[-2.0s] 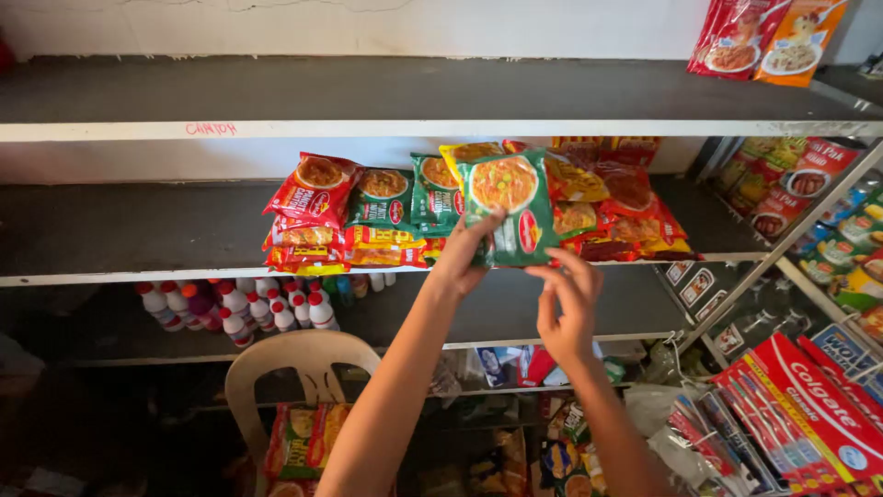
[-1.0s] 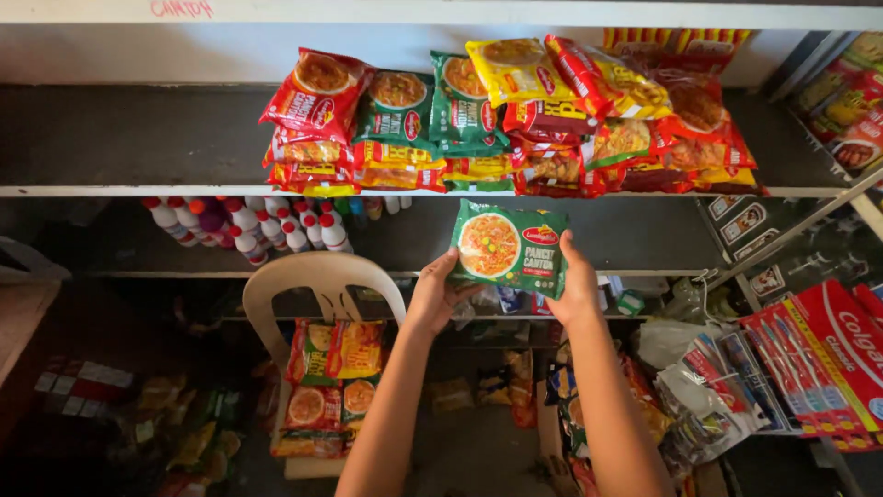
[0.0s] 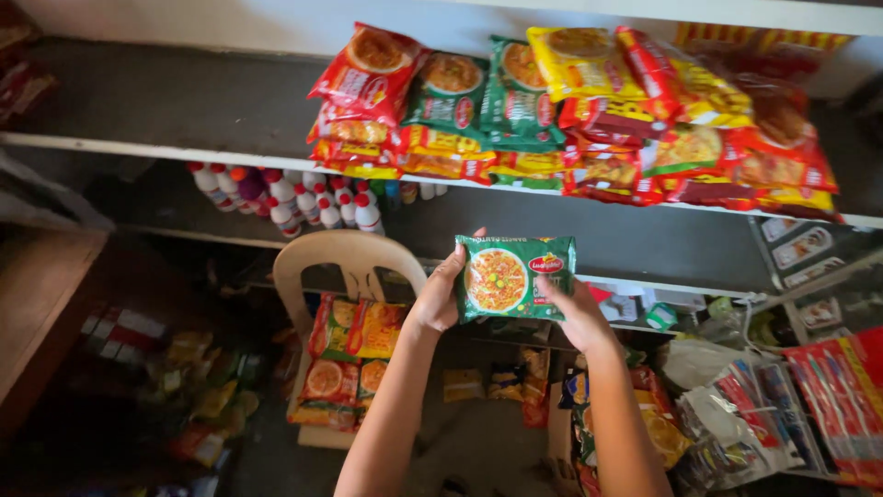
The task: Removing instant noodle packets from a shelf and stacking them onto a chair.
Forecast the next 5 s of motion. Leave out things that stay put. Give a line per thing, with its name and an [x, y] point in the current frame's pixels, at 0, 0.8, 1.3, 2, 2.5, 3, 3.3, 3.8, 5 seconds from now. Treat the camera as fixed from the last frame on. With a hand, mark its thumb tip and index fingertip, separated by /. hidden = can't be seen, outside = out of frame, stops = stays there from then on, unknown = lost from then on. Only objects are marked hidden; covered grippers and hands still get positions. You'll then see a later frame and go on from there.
green pancit canton packet: [515, 277] [381, 341] [379, 309] [338, 327] stops
yellow pancit canton packet: [582, 64] [582, 64] [582, 64] [582, 64] [582, 64] [547, 146] [479, 252] [404, 320] [357, 318]
left hand: [460, 246]/[487, 232] [374, 359]/[373, 359] [378, 342]/[379, 341] [412, 300]/[405, 279] [537, 180]/[530, 155] [519, 138]/[540, 136] [473, 252]/[484, 238] [399, 345]/[393, 332] [397, 284]/[384, 247]
right hand: [543, 281]/[538, 270] [399, 333]/[409, 318] [378, 350]/[373, 329] [407, 301]/[398, 283] [575, 163]/[571, 127] [561, 229]/[549, 174] [531, 281]/[550, 253] [416, 334]/[433, 314] [397, 277]/[389, 252]

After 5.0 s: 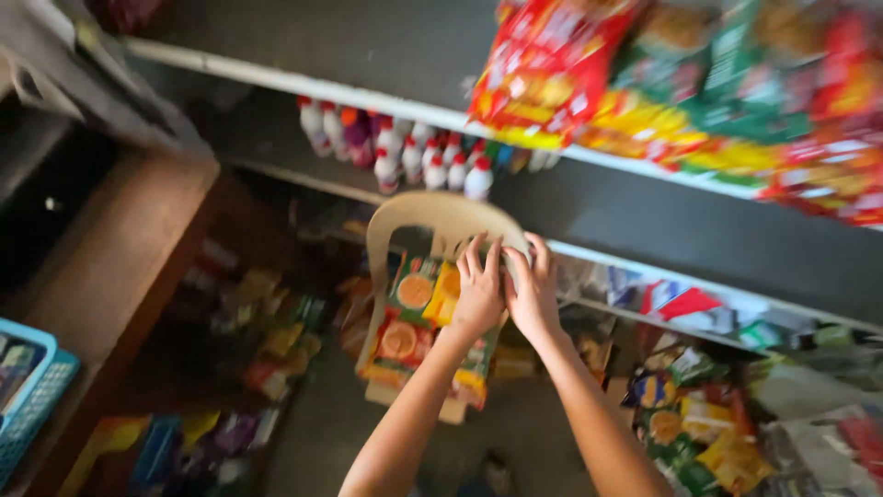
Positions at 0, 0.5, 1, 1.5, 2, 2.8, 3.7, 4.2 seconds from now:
green pancit canton packet: [766, 66] [766, 66] [717, 149] [558, 253] [429, 338] [408, 321] [396, 315] [396, 315]
green pancit canton packet: hidden hidden [754, 98] [754, 98] [754, 98] [754, 98] [754, 98] [693, 117]
left hand: [503, 281]/[497, 239] [638, 220]/[634, 149] [645, 153]/[661, 159] [528, 280]/[530, 261] [416, 351]/[414, 345] [409, 359]/[412, 323] [621, 201]/[611, 148] [639, 119]/[629, 113]
right hand: [509, 274]/[507, 246] [690, 180]/[690, 146] [678, 249]/[682, 198] [580, 274]/[566, 265] [455, 353]/[459, 346] [423, 355]/[426, 331] [656, 194]/[665, 163] [668, 214]/[671, 154]

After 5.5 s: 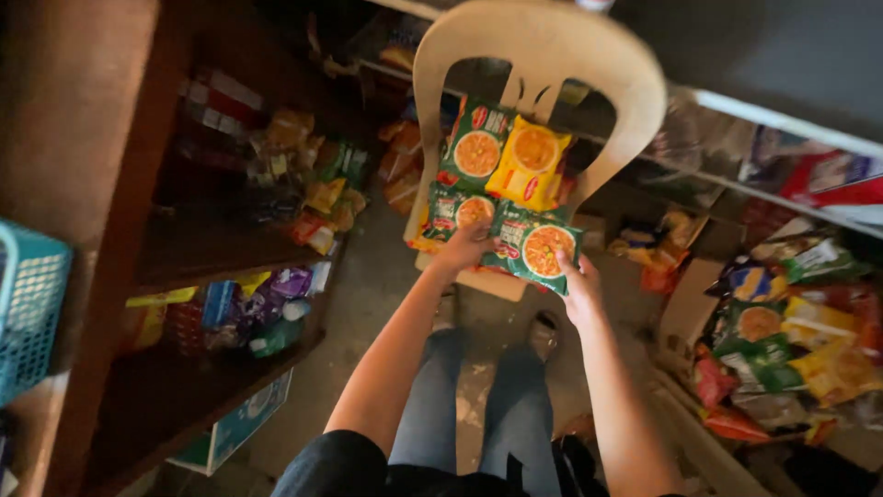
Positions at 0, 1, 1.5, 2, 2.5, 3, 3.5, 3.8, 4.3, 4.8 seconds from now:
green pancit canton packet: [535, 247] [516, 226] stops
green pancit canton packet: hidden hidden hidden hidden hidden [535, 226] [461, 203] [464, 191] [424, 205] [424, 205]
left hand: [500, 238]/[494, 218] [493, 255]/[496, 209] [732, 177]/[793, 73] outside outside [490, 196]/[496, 196] [442, 213]/[440, 197] [450, 249]/[456, 210] [486, 211]/[476, 156] [831, 50]/outside
right hand: [560, 251]/[559, 245] [507, 246]/[516, 220] [754, 181]/[800, 119] outside outside [551, 220]/[548, 199] [482, 217]/[506, 202] [464, 240]/[468, 201] [495, 213]/[498, 167] [859, 40]/outside

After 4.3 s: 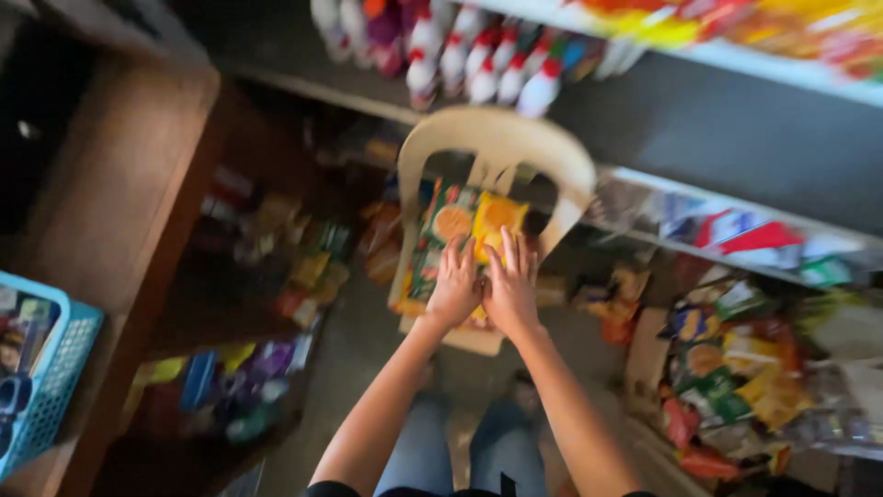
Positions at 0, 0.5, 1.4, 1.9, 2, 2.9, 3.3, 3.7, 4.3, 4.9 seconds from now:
green pancit canton packet: outside outside [838, 119] [585, 290] [539, 291] [496, 282] [500, 280] stops
red pancit canton packet: outside outside outside outside outside outside outside outside outside [619, 125]
left hand: [480, 281]/[471, 238] [679, 172]/[696, 88] [773, 119]/[775, 102] [560, 293]/[578, 259] [509, 282]/[511, 269] [463, 320]/[474, 290] [518, 279]/[521, 234] [688, 159]/[710, 78] [648, 31]/outside [563, 128]/[567, 108]
right hand: [488, 281]/[489, 246] [693, 167]/[739, 90] [781, 254]/[804, 196] [600, 284]/[598, 268] [557, 286]/[551, 278] [489, 309]/[496, 279] [528, 286]/[538, 253] [711, 162]/[740, 98] [689, 45]/outside [670, 158]/[711, 124]

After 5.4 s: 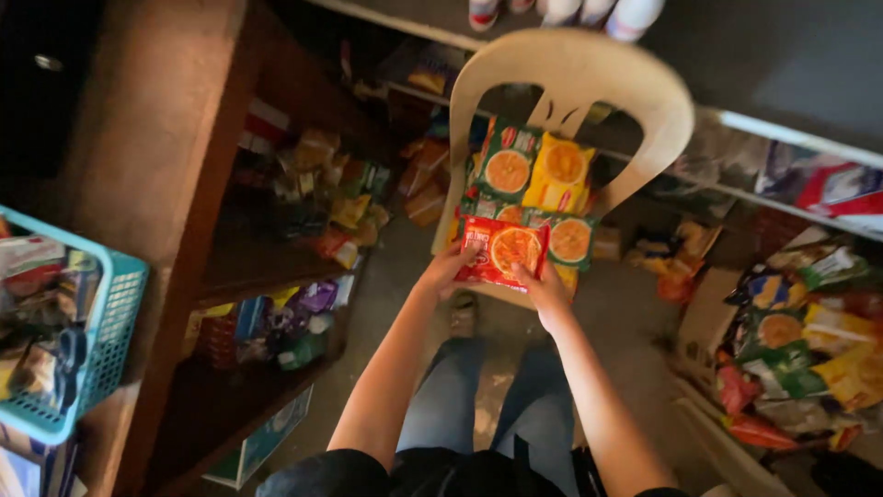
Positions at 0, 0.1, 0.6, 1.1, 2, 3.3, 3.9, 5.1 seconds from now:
red pancit canton packet: [502, 253] [490, 248] [501, 228] [460, 232] stops
red pancit canton packet: hidden hidden hidden hidden outside [549, 273] [525, 234] [523, 253]
left hand: [476, 243]/[482, 244] [470, 246]/[472, 245] [472, 268]/[484, 234] [550, 223]/[557, 164] outside [487, 276]/[497, 248] [460, 262]/[478, 233] [707, 208]/[766, 93]
right hand: [513, 264]/[514, 248] [502, 261]/[513, 248] [500, 265]/[507, 229] [561, 233]/[576, 196] outside [585, 278]/[580, 269] [537, 247]/[568, 222] [726, 231]/[785, 172]

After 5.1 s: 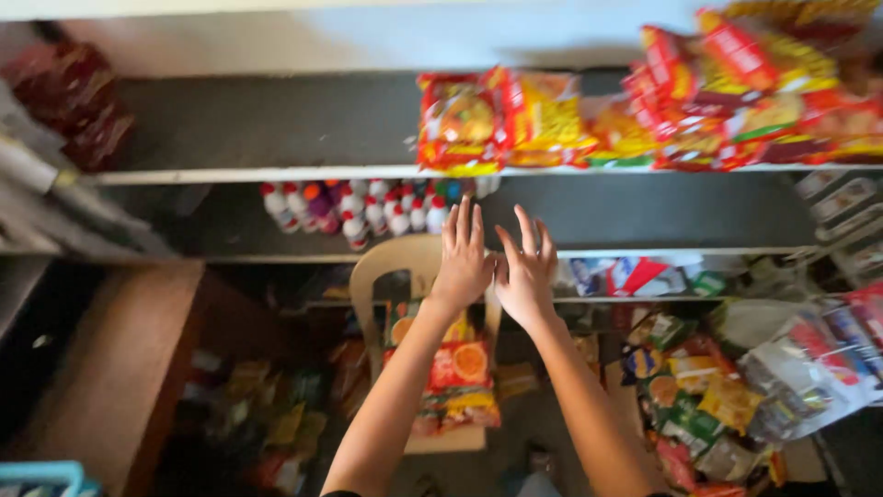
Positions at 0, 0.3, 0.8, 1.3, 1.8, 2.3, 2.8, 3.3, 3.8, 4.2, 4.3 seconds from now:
yellow-orange Extra Big noodle packet: [544, 112] [544, 112] [530, 129] [495, 227] [438, 321] [438, 295] [418, 299] stops
yellow-orange Extra Big noodle packet: hidden hidden hidden [532, 116] [532, 116] [532, 116] [532, 116] [532, 116] [520, 145] [507, 201] [502, 218]
left hand: [492, 257]/[475, 204] [530, 214]/[524, 160] [526, 162]/[528, 155] [471, 255]/[475, 254] [412, 337]/[417, 334] [424, 321]/[409, 302] [440, 311]/[428, 283] [513, 216]/[496, 176] [510, 175]/[500, 169] [480, 213]/[477, 204] [472, 228]/[472, 221]
right hand: [502, 263]/[499, 229] [544, 210]/[547, 170] [539, 213]/[537, 180] [563, 232]/[566, 214] [455, 324]/[456, 321] [449, 315]/[448, 299] [441, 304]/[436, 280] [526, 211]/[516, 175] [547, 227]/[529, 193] [565, 211]/[575, 186] [565, 213]/[575, 190]

